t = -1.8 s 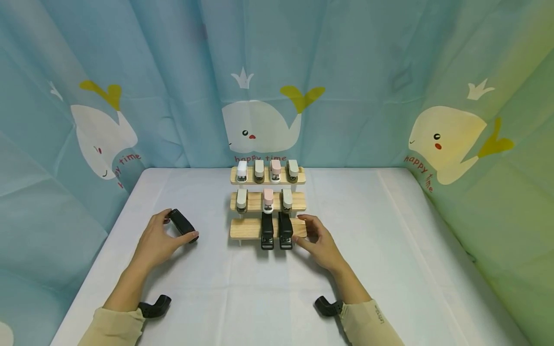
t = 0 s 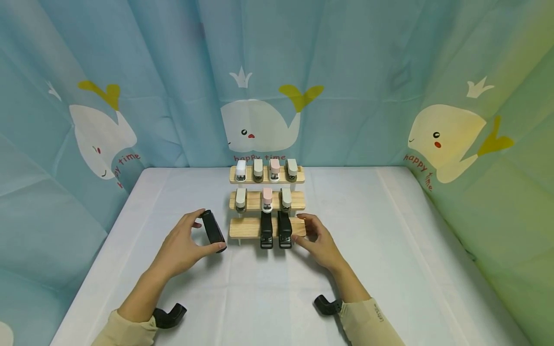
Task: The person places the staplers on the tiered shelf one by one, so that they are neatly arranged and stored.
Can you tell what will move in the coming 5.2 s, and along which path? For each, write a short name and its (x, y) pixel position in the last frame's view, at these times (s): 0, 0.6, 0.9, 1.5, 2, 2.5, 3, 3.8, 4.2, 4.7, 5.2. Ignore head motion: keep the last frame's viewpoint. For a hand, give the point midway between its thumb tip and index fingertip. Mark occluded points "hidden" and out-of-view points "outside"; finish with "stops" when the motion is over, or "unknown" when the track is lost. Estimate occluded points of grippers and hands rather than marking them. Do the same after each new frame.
black stapler: (213, 230) (220, 232) (225, 233) (234, 236) (241, 237) (244, 236) (246, 234) (246, 230) stops
left hand: (225, 226) (232, 228) (238, 230) (248, 234) (255, 235) (257, 234) (258, 232) (257, 232) stops

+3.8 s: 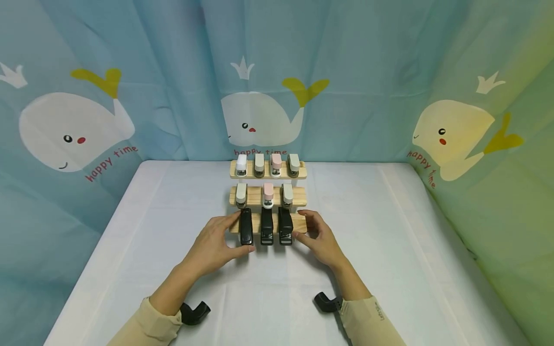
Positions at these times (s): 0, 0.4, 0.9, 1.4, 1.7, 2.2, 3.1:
left hand: (258, 229) (256, 227) (256, 227) (255, 227) (250, 228) (242, 228) (223, 221)
right hand: (306, 223) (306, 224) (307, 223) (307, 224) (308, 223) (308, 224) (328, 210)

